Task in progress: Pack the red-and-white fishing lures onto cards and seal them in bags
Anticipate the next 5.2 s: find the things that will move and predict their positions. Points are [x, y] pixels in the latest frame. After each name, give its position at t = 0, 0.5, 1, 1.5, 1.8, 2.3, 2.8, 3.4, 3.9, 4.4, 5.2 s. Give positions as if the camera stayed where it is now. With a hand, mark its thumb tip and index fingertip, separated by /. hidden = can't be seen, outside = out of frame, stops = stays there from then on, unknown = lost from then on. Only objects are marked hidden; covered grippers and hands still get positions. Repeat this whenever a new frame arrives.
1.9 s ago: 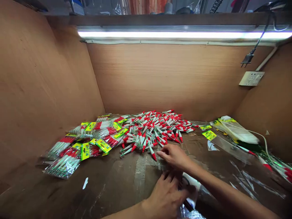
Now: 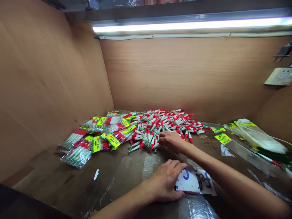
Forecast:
white card sleeve with blue lettering: [192, 181] [197, 190] [192, 172] [190, 172] [192, 176] [192, 182] [189, 175] [190, 171] [189, 173] stops
red-and-white fishing lure: hidden [155, 142] [202, 151] hidden hidden hidden hidden hidden hidden hidden hidden
red-and-white fishing lure: hidden hidden hidden hidden hidden [146, 119] [179, 133] hidden hidden hidden hidden
red-and-white fishing lure: hidden hidden hidden hidden hidden hidden hidden hidden hidden [154, 119] [207, 131]
left hand: [184, 197]/[190, 168] [189, 209]/[196, 174] [182, 189]/[185, 157] [182, 185]/[187, 155] [184, 193]/[189, 160] [186, 200]/[189, 166] [182, 193]/[185, 158] [181, 185]/[185, 153] [182, 190]/[186, 159] [182, 194]/[187, 162] [180, 191]/[187, 162]
right hand: [161, 143]/[161, 145] [162, 142]/[157, 144] [211, 153]/[206, 153] [199, 175]/[199, 177] [197, 162]/[195, 166] [146, 122]/[148, 125] [184, 135]/[181, 137] [196, 167]/[193, 168] [176, 136]/[173, 137] [157, 121]/[158, 123] [212, 133]/[210, 131]

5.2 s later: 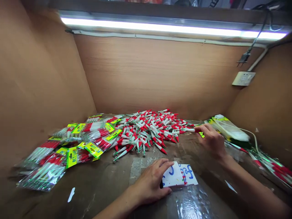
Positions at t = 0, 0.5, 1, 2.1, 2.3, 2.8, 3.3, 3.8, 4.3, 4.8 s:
white card sleeve with blue lettering: [178, 175] [177, 174] [180, 173] [183, 177] [181, 177] [182, 179] [183, 177] [187, 177] stops
clear bag with yellow header: [229, 150] [229, 150] [229, 150] [229, 150] [229, 150] [229, 150] [229, 150] [229, 150] [229, 150] [219, 137]
red-and-white fishing lure: [191, 130] [179, 135] [195, 160] [189, 169] hidden hidden hidden hidden hidden hidden
red-and-white fishing lure: hidden [173, 152] [173, 152] [173, 152] [173, 152] [172, 147] [192, 154] [192, 167] hidden hidden
left hand: [169, 195]/[175, 164] [168, 191]/[174, 161] [169, 187]/[174, 158] [172, 193]/[176, 161] [172, 193]/[176, 161] [172, 196]/[176, 162] [170, 193]/[175, 159] [174, 192]/[178, 158] [173, 194]/[177, 164] [178, 190]/[176, 158]
right hand: [195, 131]/[193, 130] [184, 139]/[181, 137] [203, 164]/[198, 164] [193, 170]/[191, 170] [187, 172]/[184, 173] [173, 149]/[176, 151] [198, 159]/[194, 157] [196, 168]/[192, 167] [216, 148]/[214, 146] [225, 139]/[225, 142]

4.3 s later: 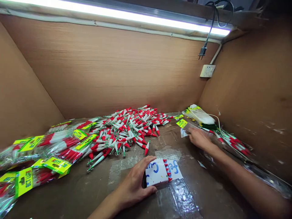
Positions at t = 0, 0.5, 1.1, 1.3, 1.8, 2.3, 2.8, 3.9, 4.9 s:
white card sleeve with blue lettering: [162, 171] [162, 171] [155, 178] [155, 178] [165, 181] [181, 178] [173, 189] [170, 190] [167, 193]
clear bag with yellow header: [193, 128] [192, 126] [129, 201] [121, 196] [121, 191] [132, 202] [133, 208] [138, 200] [136, 198]
left hand: [152, 190]/[154, 160] [155, 185]/[152, 155] [144, 169]/[146, 161] [139, 160]/[137, 164] [134, 159]/[137, 165] [145, 176]/[143, 181] [148, 188]/[151, 173] [167, 212]/[174, 210] outside/[159, 193]
right hand: [190, 137]/[188, 135] [197, 127]/[196, 130] [158, 170]/[155, 172] [158, 166]/[147, 161] [177, 206]/[152, 185] [192, 192]/[185, 172] [191, 201]/[178, 178] [186, 205]/[173, 171] [182, 209]/[167, 178]

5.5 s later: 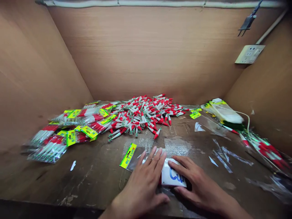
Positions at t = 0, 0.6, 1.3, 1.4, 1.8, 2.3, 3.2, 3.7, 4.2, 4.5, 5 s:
white card sleeve with blue lettering: [169, 173] [173, 165] [175, 163] [174, 163] [176, 162] [172, 164] [144, 118] [151, 138] [113, 120] [136, 125] [144, 131]
clear bag with yellow header: [141, 163] [148, 155] [150, 152] [150, 152] [150, 152] [150, 153] [155, 161] [159, 171] [138, 143] [144, 148] [158, 164]
left hand: [170, 199]/[167, 157] [177, 187]/[175, 151] [171, 191]/[167, 150] unknown
right hand: [180, 188]/[169, 164] [184, 177]/[172, 157] [181, 174]/[179, 152] [182, 175]/[180, 152] [184, 172]/[182, 151] [177, 176]/[173, 154] [196, 148]/[201, 130] [186, 142]/[183, 127] [185, 138]/[186, 124] stops

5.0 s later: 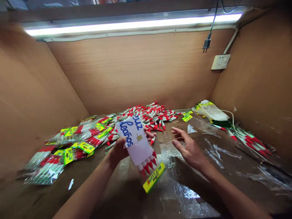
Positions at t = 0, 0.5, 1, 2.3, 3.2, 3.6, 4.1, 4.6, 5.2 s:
white card sleeve with blue lettering: [135, 139] [153, 130] [183, 128] stops
clear bag with yellow header: [149, 167] [155, 175] [154, 173] [154, 163] [155, 165] [156, 165] [156, 168] [158, 163] [159, 170]
left hand: [126, 141]/[146, 132] [134, 142]/[159, 142] [141, 138]/[154, 133] [162, 155]/[159, 152] [163, 158]/[162, 151] [157, 147]/[160, 146] [156, 147]/[159, 143] [164, 160]/[161, 148] [157, 146]/[159, 147]
right hand: [174, 141]/[173, 129] [158, 118]/[156, 119] [166, 144]/[168, 147] [159, 150]/[162, 149] [164, 143]/[165, 146] [164, 145]/[163, 142] [161, 143]/[161, 145] [163, 143]/[165, 146] [162, 147]/[161, 142]

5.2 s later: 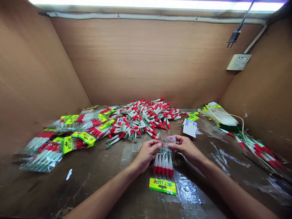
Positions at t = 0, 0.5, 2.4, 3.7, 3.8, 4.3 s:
clear bag with yellow header: [163, 170] [162, 171] [165, 170] [166, 176] [166, 176] [163, 180]
left hand: [164, 144]/[164, 146] [161, 142]/[162, 144] [158, 139]/[161, 135] [162, 157]/[162, 149] [164, 162]/[163, 148] [157, 180]/[163, 158]
right hand: [169, 145]/[167, 140] [168, 139]/[165, 133] [198, 136]/[192, 136] [171, 152]/[170, 154] [171, 153]/[170, 155] [180, 165]/[168, 161]

